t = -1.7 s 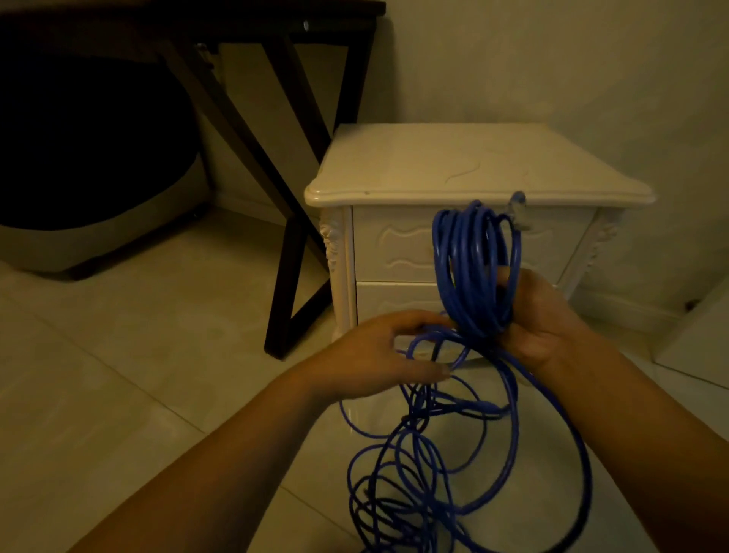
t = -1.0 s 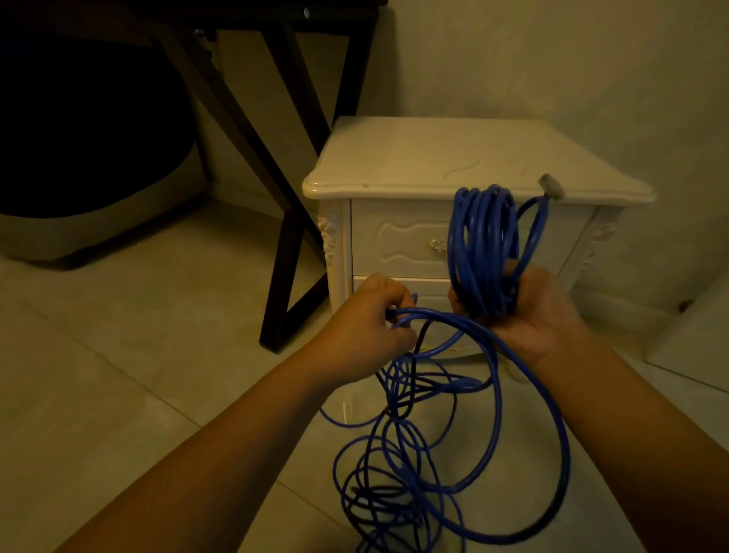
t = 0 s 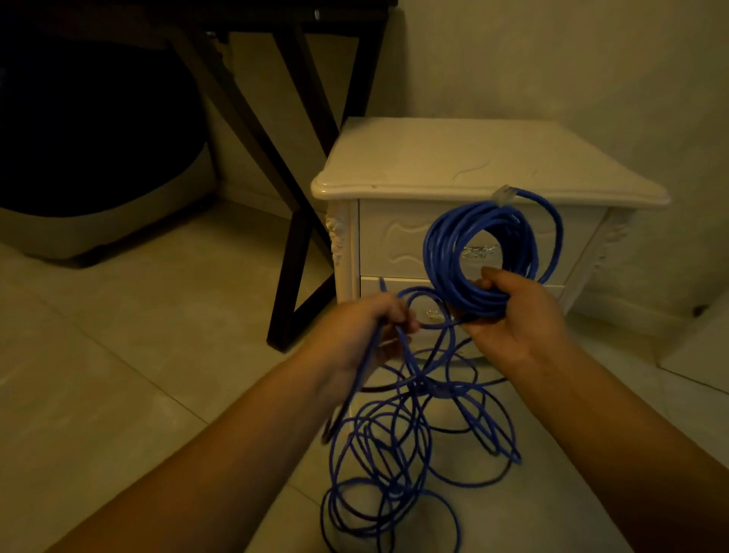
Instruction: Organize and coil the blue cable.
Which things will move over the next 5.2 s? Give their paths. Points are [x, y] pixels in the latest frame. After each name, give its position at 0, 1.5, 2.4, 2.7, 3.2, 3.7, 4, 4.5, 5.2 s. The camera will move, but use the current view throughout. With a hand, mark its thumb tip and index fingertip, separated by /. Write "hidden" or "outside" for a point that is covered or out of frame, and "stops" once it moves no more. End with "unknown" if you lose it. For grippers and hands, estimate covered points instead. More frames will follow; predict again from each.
blue ethernet cable: [465, 303] [402, 342] [376, 353] [394, 385] [420, 383] [425, 375] [401, 367] [394, 347] [403, 350]
left hand: [404, 321]/[417, 318] [369, 293]/[394, 273] [349, 296]/[370, 284] [381, 322]/[397, 308] [419, 368]/[428, 302] [424, 338]/[424, 277] [390, 289]/[390, 285] [370, 278]/[368, 266] [392, 310]/[399, 263]
right hand: [476, 270]/[487, 270] [440, 282]/[423, 284] [394, 330]/[399, 306] [378, 354]/[380, 310] [431, 335]/[404, 313] [432, 316]/[419, 309] [408, 322]/[412, 308] [395, 300]/[401, 298] [410, 303]/[411, 287]

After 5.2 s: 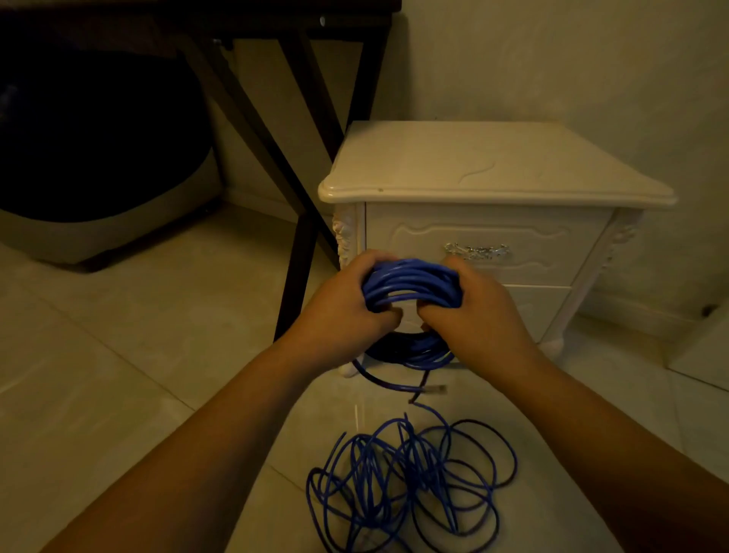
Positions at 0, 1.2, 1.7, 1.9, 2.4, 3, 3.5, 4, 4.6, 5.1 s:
blue ethernet cable: [412, 351] [394, 343] [408, 356] [400, 359] [386, 372] [384, 350] [389, 342] [414, 368] [413, 356] [418, 352]
left hand: [402, 312]/[408, 265] [373, 276]/[374, 254] [392, 294]/[396, 269] [384, 295]/[395, 274] [367, 306]/[380, 286] [352, 286]/[361, 265] [359, 289]/[358, 274] [405, 333]/[395, 242] [402, 277]/[403, 270] [403, 290]/[401, 295]
right hand: [419, 305]/[420, 288] [389, 317]/[388, 302] [409, 297]/[405, 291] [407, 299]/[404, 282] [430, 299]/[423, 303] [434, 286]/[421, 300] [382, 305]/[386, 306] [438, 319]/[434, 318] [417, 301]/[421, 283] [425, 306]/[429, 297]

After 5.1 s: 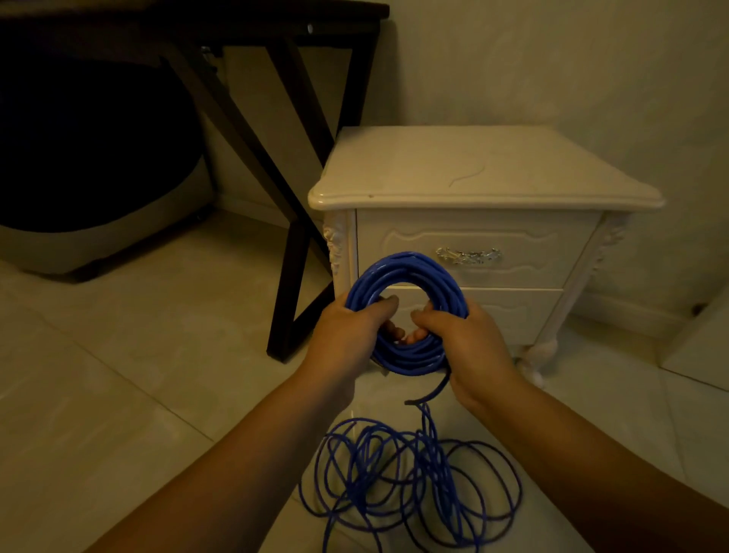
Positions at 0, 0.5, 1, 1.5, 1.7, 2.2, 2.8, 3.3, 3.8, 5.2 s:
blue ethernet cable: [410, 360] [400, 353] [392, 347] [379, 351] [399, 362] [398, 400] [398, 384] [394, 353] [390, 373] [405, 360]
left hand: [394, 298]/[392, 303] [393, 323]/[395, 313] [366, 280]/[365, 277] [356, 298]/[359, 296] [384, 312]/[386, 317] [398, 340]/[424, 264] [376, 304]/[371, 303] [374, 272]/[368, 270] [369, 291]/[359, 290] [400, 328]/[400, 275]
right hand: [416, 313]/[420, 304] [400, 316]/[393, 297] [386, 313]/[391, 279] [361, 318]/[389, 283] [400, 308]/[411, 297] [391, 330]/[386, 303] [391, 335]/[397, 315] [391, 308]/[413, 281] [424, 281]/[397, 301] [405, 324]/[403, 317]

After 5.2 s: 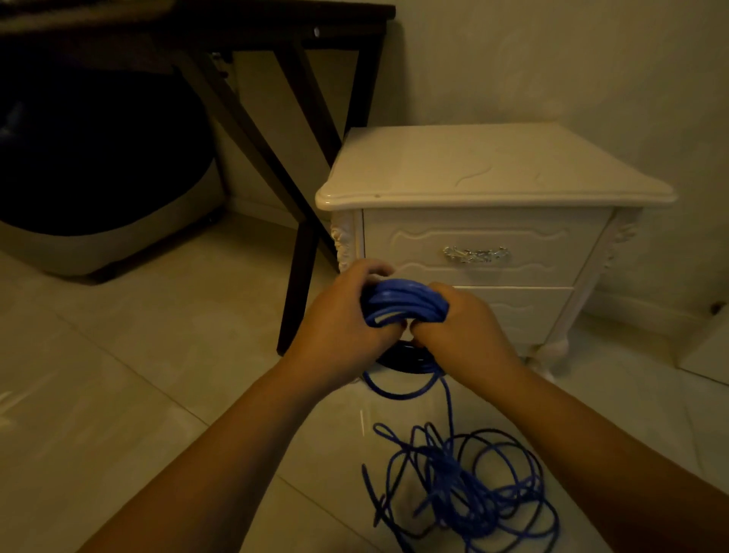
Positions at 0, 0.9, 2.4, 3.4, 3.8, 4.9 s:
blue ethernet cable: [410, 358] [398, 355] [408, 370] [427, 375] [435, 359] [473, 309]
left hand: [405, 326]/[405, 274] [372, 289]/[370, 273] [381, 294]/[380, 282] [407, 314]/[414, 303] [403, 269]/[418, 273] [509, 367]/[441, 321]
right hand: [411, 322]/[408, 316] [409, 295]/[396, 301] [390, 339]/[399, 301] [410, 331]/[420, 310] [445, 301]/[446, 297] [492, 272]/[510, 284]

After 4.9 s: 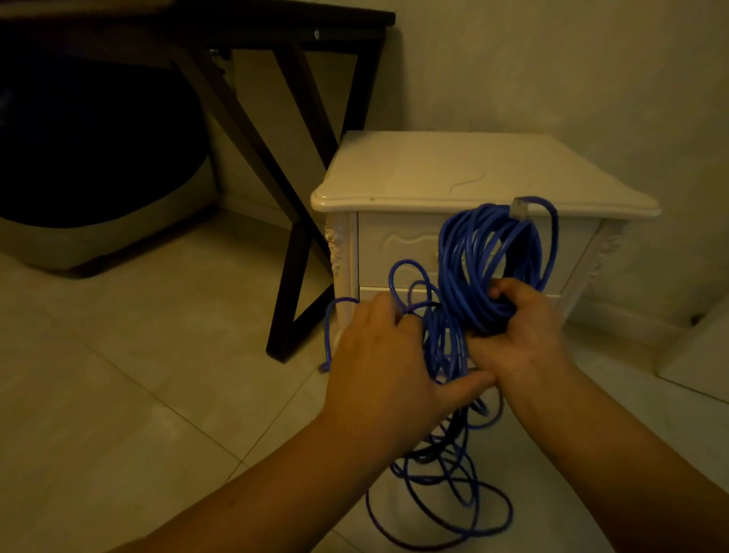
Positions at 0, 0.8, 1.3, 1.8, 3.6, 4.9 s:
blue ethernet cable: [465, 312] [433, 326] [390, 352] [403, 345] [399, 373] [411, 385]
left hand: [498, 370]/[432, 324] [379, 291]/[370, 308] [348, 297]/[381, 296] [406, 324]/[417, 283] [390, 320]/[397, 306] [402, 338]/[413, 290]
right hand: [483, 277]/[501, 289] [477, 278]/[484, 268] [447, 308]/[441, 289] [445, 310]/[439, 288] [386, 318]/[388, 316] [400, 342]/[391, 310]

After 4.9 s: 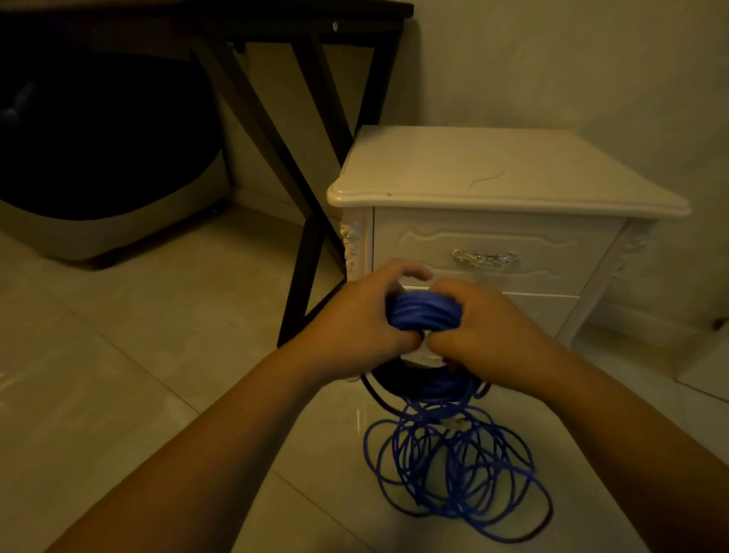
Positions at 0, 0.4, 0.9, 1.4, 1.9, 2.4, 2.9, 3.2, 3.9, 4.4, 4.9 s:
blue ethernet cable: [431, 385] [412, 363] [389, 366] [429, 366] [415, 388] [409, 380] [422, 386] [413, 373] [414, 385] [403, 372] [404, 363]
left hand: [422, 336]/[434, 288] [394, 287]/[391, 269] [361, 291]/[353, 279] [418, 326]/[403, 263] [402, 313]/[411, 301] [391, 310]/[388, 299] [412, 328]/[421, 313] [398, 292]/[395, 285] [410, 336]/[406, 279] [395, 315]/[402, 298] [385, 296]/[382, 288]
right hand: [420, 341]/[411, 308] [458, 285]/[417, 303] [380, 338]/[409, 285] [440, 316]/[431, 292] [413, 338]/[423, 308] [414, 326]/[425, 301] [405, 332]/[406, 304] [410, 335]/[418, 309] [419, 334]/[422, 319] [409, 330]/[411, 311] [399, 327]/[414, 296]

